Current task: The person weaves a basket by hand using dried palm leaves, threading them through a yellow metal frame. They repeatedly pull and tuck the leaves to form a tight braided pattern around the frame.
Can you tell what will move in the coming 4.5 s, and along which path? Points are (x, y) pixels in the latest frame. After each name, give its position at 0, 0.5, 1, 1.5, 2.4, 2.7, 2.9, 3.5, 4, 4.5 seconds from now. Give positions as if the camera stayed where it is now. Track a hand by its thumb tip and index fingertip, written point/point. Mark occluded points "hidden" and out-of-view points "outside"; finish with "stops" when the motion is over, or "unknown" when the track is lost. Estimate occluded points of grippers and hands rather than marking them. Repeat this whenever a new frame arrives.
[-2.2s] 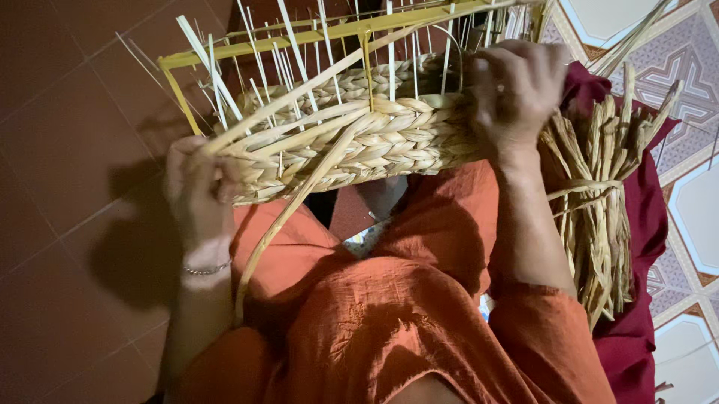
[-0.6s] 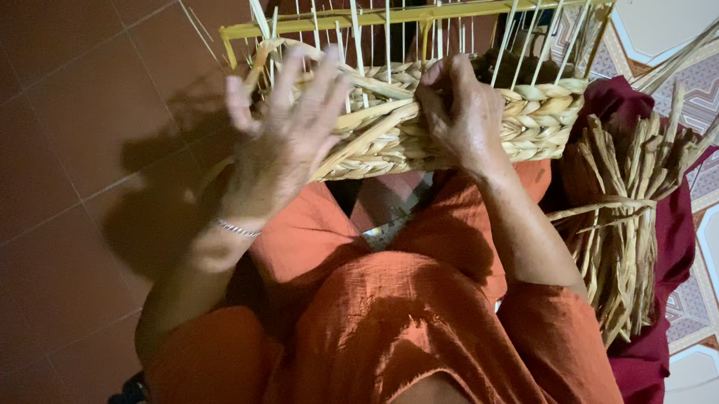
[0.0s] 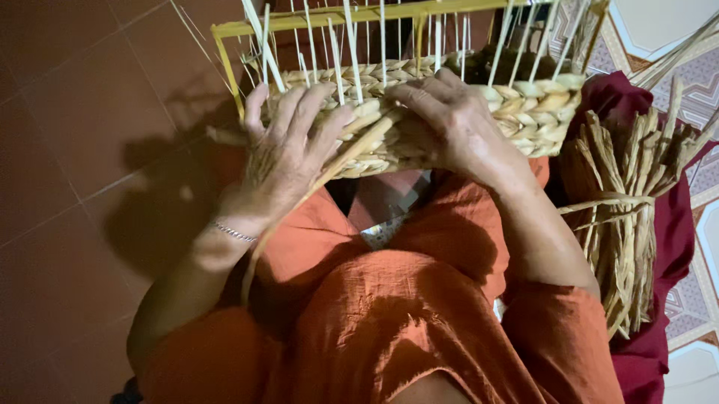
woven basket on yellow metal frame: (399, 107) (408, 108) (405, 105) (413, 105) stops
dried palm leaf strand: (359, 110) (327, 45) (205, 108) (190, 131) (331, 144) (201, 255) (317, 170) (292, 139) (311, 42) (193, 137)
left hand: (346, 142)/(346, 124) (379, 88)/(378, 88) (382, 130)/(377, 112) (330, 162)/(326, 149) (352, 102)/(357, 101) (368, 138)/(361, 117) (302, 118)/(299, 115) (286, 127)/(274, 129) (342, 98)/(345, 94) (351, 120)/(340, 94)
right hand: (398, 133)/(395, 100) (411, 90)/(412, 88) (400, 80)/(393, 94) (398, 76)/(383, 64) (391, 88)/(385, 91) (377, 90)/(373, 99) (370, 92)/(386, 107) (357, 96)/(353, 85) (376, 95)/(371, 94) (362, 96)/(363, 110)

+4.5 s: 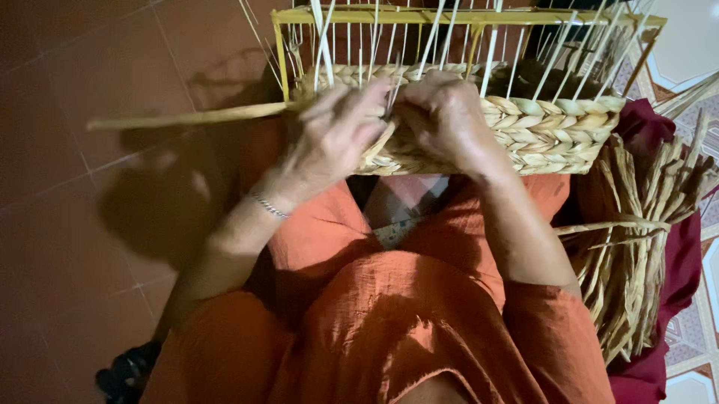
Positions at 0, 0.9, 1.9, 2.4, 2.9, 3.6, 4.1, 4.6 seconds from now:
dried palm leaf strand: (225, 114) (315, 150) (225, 213) (321, 149) (324, 144) (339, 47) (197, 99) (330, 144)
left hand: (386, 118)/(382, 91) (303, 107)/(296, 111) (374, 138)/(375, 123) (319, 116)/(307, 102) (306, 166)/(295, 137) (348, 91)/(342, 88) (330, 111)/(321, 92) (302, 138)/(301, 122)
right hand: (399, 96)/(397, 109) (384, 112)/(378, 100) (378, 86)/(378, 93) (377, 85)/(384, 95) (372, 76)/(361, 67) (385, 96)/(384, 95) (364, 99)/(363, 106) (358, 77)/(377, 59)

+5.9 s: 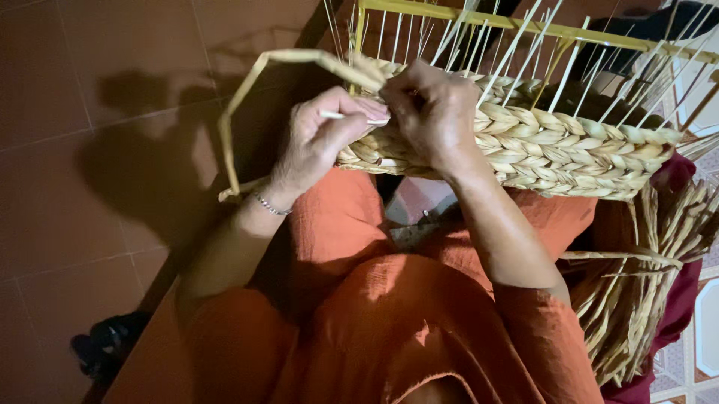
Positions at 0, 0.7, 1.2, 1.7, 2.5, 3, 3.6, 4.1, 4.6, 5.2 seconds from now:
woven basket on yellow metal frame: (511, 121) (502, 109) (488, 119) (503, 125) (500, 121) (471, 107) (513, 106) (511, 103) (511, 103) (525, 100)
dried palm leaf strand: (253, 185) (327, 129) (343, 130) (355, 137) (342, 128) (315, 135) (311, 149) (311, 149) (311, 149) (340, 151)
dried palm leaf strand: hidden hidden hidden hidden hidden hidden (541, 144) (345, 87) (231, 72) (366, 81)
left hand: (363, 110)/(372, 110) (339, 76)/(333, 83) (361, 82)/(358, 89) (390, 86)/(388, 91) (371, 78)/(367, 86) (346, 82)/(342, 84) (350, 127)/(360, 99) outside (311, 101)/(307, 90) (385, 75)/(380, 70)
right hand: (401, 74)/(399, 89) (654, 134)/(674, 120) (643, 161)/(654, 145) (687, 208)/(687, 201) (602, 221)/(601, 225) unknown

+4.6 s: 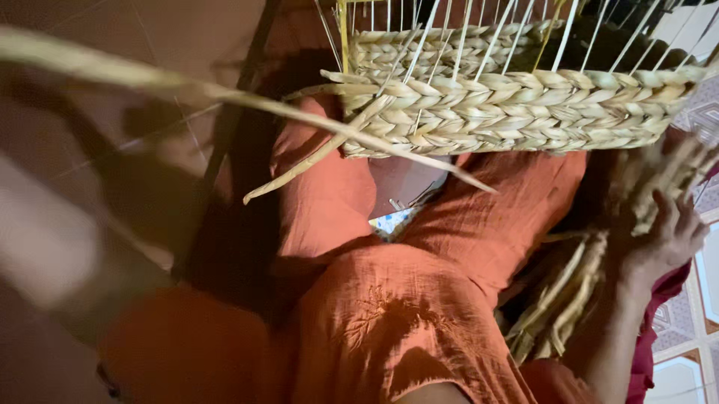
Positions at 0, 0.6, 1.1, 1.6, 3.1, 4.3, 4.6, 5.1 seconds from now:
woven basket on yellow metal frame: (511, 88) (530, 88) (525, 77) (526, 78) (511, 89) (524, 91) (527, 90) (550, 82)
dried palm leaf strand: (312, 159) (344, 159) (389, 117) hidden (373, 52) (297, 77) (335, 105) hidden
dried palm leaf strand: (225, 95) (363, 84) (299, 92) (295, 92) (323, 146) (345, 137) (339, 76) (310, 34)
left hand: (311, 114)/(305, 103) (383, 78)/(378, 73) (395, 84)/(392, 80) (409, 85)/(402, 83) (346, 72)/(347, 68) (350, 150)/(334, 113) (328, 78)/(319, 75) (296, 79)/(292, 64)
right hand: (632, 205)/(641, 197) (427, 91)/(433, 85) (414, 94)/(421, 87) (425, 73)/(428, 70) (374, 71)/(386, 70) (372, 75)/(392, 33) (379, 77)/(389, 49) (412, 47)/(421, 11)

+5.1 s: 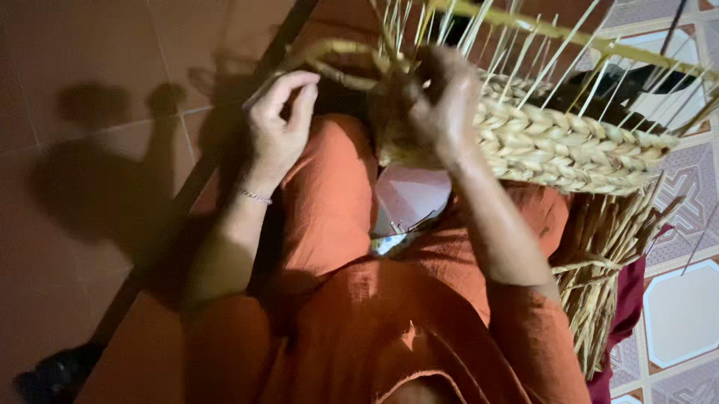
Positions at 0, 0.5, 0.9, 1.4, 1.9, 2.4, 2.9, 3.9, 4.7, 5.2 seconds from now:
woven basket on yellow metal frame: (534, 118) (393, 34) (393, 66) (394, 88) (399, 76) (391, 82) (401, 79) (402, 84) (406, 78) (436, 81)
dried palm leaf strand: hidden hidden hidden hidden hidden (458, 115) (459, 180) (423, 87) hidden hidden
dried palm leaf strand: (326, 49) outside (338, 115) (355, 163) (372, 170) (420, 166) (379, 188) (306, 129) (442, 135) (435, 151)
left hand: (308, 88)/(306, 73) (268, 47)/(252, 19) (317, 118)/(289, 96) (327, 153)/(289, 126) (420, 106)/(428, 96) (446, 111)/(447, 108) (425, 144)/(430, 67) (424, 95)/(432, 82) (424, 109)/(425, 85) (392, 106)/(392, 107)
right hand: (416, 73)/(428, 43) (562, 7)/outside (493, 73)/(512, 44) (483, 94)/(480, 76) (481, 97)/(487, 76) (469, 85)/(479, 80) (476, 101)/(471, 94) (465, 102)/(464, 89) (463, 109)/(465, 87) (490, 98)/(517, 75)

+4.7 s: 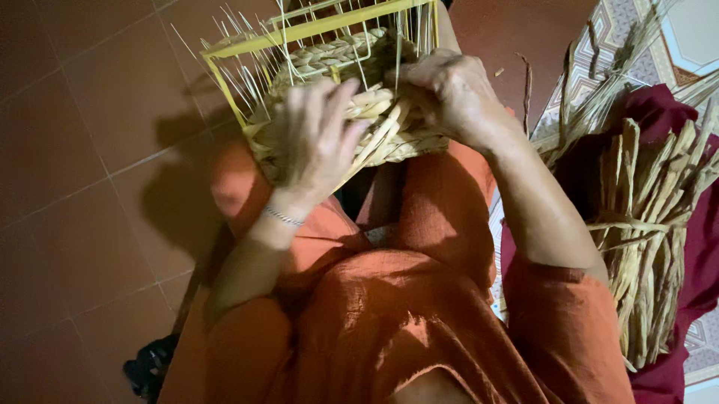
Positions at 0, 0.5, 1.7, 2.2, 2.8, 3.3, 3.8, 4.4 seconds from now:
woven basket on yellow metal frame: (337, 92) (368, 86) (378, 89) (354, 97) (324, 97) (328, 98) (333, 85) (331, 83)
dried palm leaf strand: (371, 146) (379, 159) (390, 164) (375, 175) (316, 203) (322, 192) (345, 169) (380, 138)
dried palm leaf strand: hidden hidden hidden hidden (191, 107) (244, 111) (271, 113) (264, 117)
left hand: (367, 116)/(355, 94) (338, 119)/(340, 119) (339, 114)/(337, 115) (337, 119)/(334, 118) (285, 154)/(272, 150) (189, 161)/(188, 157) (380, 88)/(374, 82) (385, 116)/(375, 92)
right hand: (409, 104)/(401, 83) (429, 88)/(448, 57) unknown

